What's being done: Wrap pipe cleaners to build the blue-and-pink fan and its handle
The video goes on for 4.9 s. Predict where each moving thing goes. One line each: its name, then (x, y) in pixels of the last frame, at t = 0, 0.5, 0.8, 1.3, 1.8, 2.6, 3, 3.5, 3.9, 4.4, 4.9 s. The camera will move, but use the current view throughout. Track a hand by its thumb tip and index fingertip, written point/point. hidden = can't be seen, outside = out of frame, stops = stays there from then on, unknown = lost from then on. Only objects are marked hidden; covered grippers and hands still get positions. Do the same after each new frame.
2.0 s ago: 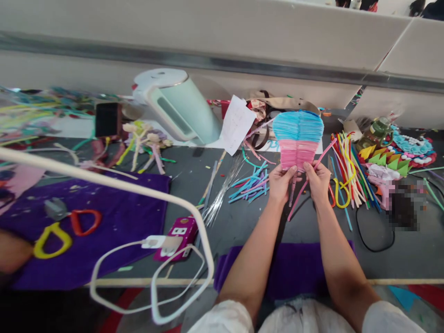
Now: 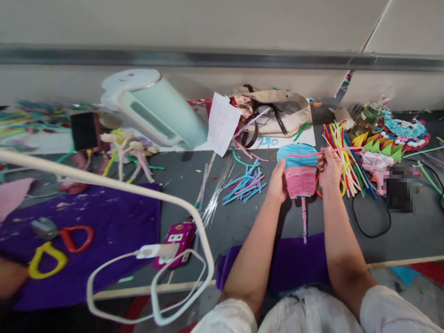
blue-and-pink pipe cleaner fan: hidden (291, 166) (280, 167) (284, 169) stops
long pink pipe cleaner: (326, 153) (326, 153) (334, 152) (353, 154) hidden hidden hidden hidden hidden hidden hidden
flat black pouch: (398, 192) (398, 192) (398, 192) (398, 192) (409, 196) (427, 201) (393, 145) (389, 140) (379, 138) stops
right hand: (329, 146)/(322, 151) (321, 149)/(320, 155) (329, 147)/(325, 158) (351, 158)/(353, 160) (379, 174)/(394, 175) (413, 197)/(432, 190) (382, 141)/(406, 136) (381, 129)/(397, 128) (389, 118)/(399, 115) (352, 155)/(355, 155) (355, 157)/(355, 157)

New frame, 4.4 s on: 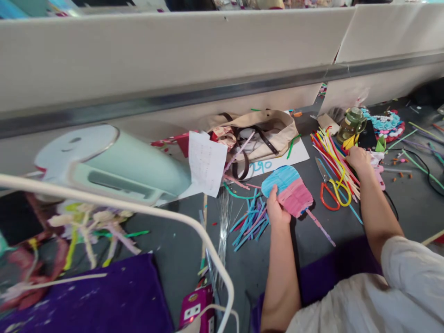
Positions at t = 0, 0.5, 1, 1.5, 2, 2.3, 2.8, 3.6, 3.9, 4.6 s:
blue-and-pink pipe cleaner fan: (288, 191) (289, 191) (294, 190) (294, 189) (297, 191) (295, 192) (291, 197) (305, 203) stops
dark blue pipe cleaners: hidden hidden hidden hidden (336, 167) (334, 162) (326, 176) (327, 161) (317, 159) (310, 166)
left hand: (277, 185)/(280, 182) (278, 185)/(282, 182) (281, 184)/(285, 180) (280, 183)/(285, 179) (280, 183)/(284, 180) (275, 183)/(279, 180) (264, 186)/(269, 181) (288, 191)/(286, 184) (280, 186)/(284, 184) (282, 187)/(282, 184)
right hand: (346, 157)/(349, 156) (350, 158)/(349, 157) (349, 152)/(351, 153) (353, 148)/(352, 151) (319, 165)/(314, 165) (316, 165)/(312, 165) (308, 175)/(301, 175) (311, 170)/(302, 173) (304, 167)/(298, 172) (302, 171)/(300, 172)

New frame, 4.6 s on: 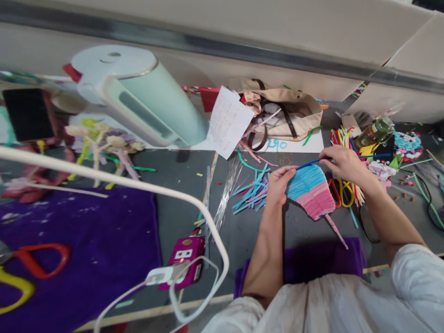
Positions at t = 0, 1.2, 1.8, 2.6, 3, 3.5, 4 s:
dark blue pipe cleaners: (330, 159) (323, 171) (323, 171) (365, 170) (383, 153) (363, 163) (420, 130)
right hand: (322, 161)/(318, 161) (318, 168)/(319, 170) (320, 170)/(319, 172) (363, 159)/(364, 161) (383, 146)/(379, 147) (358, 164)/(362, 163) (412, 130)/(407, 128)

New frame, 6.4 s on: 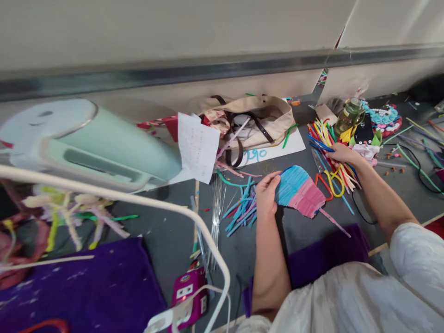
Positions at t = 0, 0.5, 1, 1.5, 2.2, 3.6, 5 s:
dark blue pipe cleaners: (333, 153) (345, 143) (338, 141) (339, 138) (354, 122) (349, 134) (299, 125)
right hand: (325, 157)/(329, 161) (336, 147)/(337, 149) (334, 146)/(333, 147) (334, 141)/(336, 141) (342, 122)/(344, 127) (344, 136)/(344, 138) (304, 133)/(303, 127)

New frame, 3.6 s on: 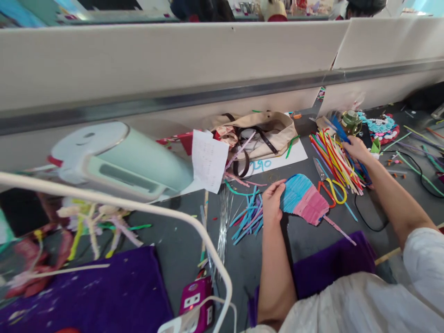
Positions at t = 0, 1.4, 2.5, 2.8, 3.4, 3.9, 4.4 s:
blue-and-pink pipe cleaner fan: (305, 198) (304, 198) (302, 194) (298, 176) (291, 172) (291, 169) (287, 176)
dark blue pipe cleaners: (348, 142) (300, 137) (312, 160) stops
left hand: (287, 184)/(285, 181) (286, 185)/(285, 181) (283, 183)/(280, 178) (293, 183)/(296, 182) (296, 187)/(293, 184) (291, 183)/(291, 182) (290, 182)/(289, 181)
right hand: (344, 144)/(344, 146) (305, 143)/(305, 138) (313, 186)/(309, 184) (313, 175)/(312, 172) (307, 176)/(305, 179) (306, 174)/(306, 178) (304, 180)/(305, 183)

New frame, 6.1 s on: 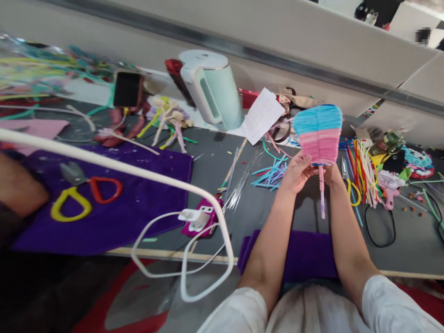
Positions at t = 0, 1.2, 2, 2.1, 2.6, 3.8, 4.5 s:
blue-and-pink pipe cleaner fan: (318, 134) (323, 148) (304, 128) (300, 128) (296, 128) (303, 128) (304, 126)
short light pink pipe cleaner: hidden (327, 171) (340, 182) (334, 168) stops
left hand: (314, 155)/(314, 152) (324, 167)/(323, 166) (315, 161)/(310, 155) (313, 160)/(308, 154) (313, 159)/(307, 154) (320, 169)/(314, 152) (322, 170)/(316, 152)
right hand: (316, 159)/(315, 156) (337, 162)/(336, 166) (339, 163)/(337, 163) (332, 165)/(330, 164) (328, 166)/(326, 165) (323, 167)/(323, 168) (325, 167)/(323, 169)

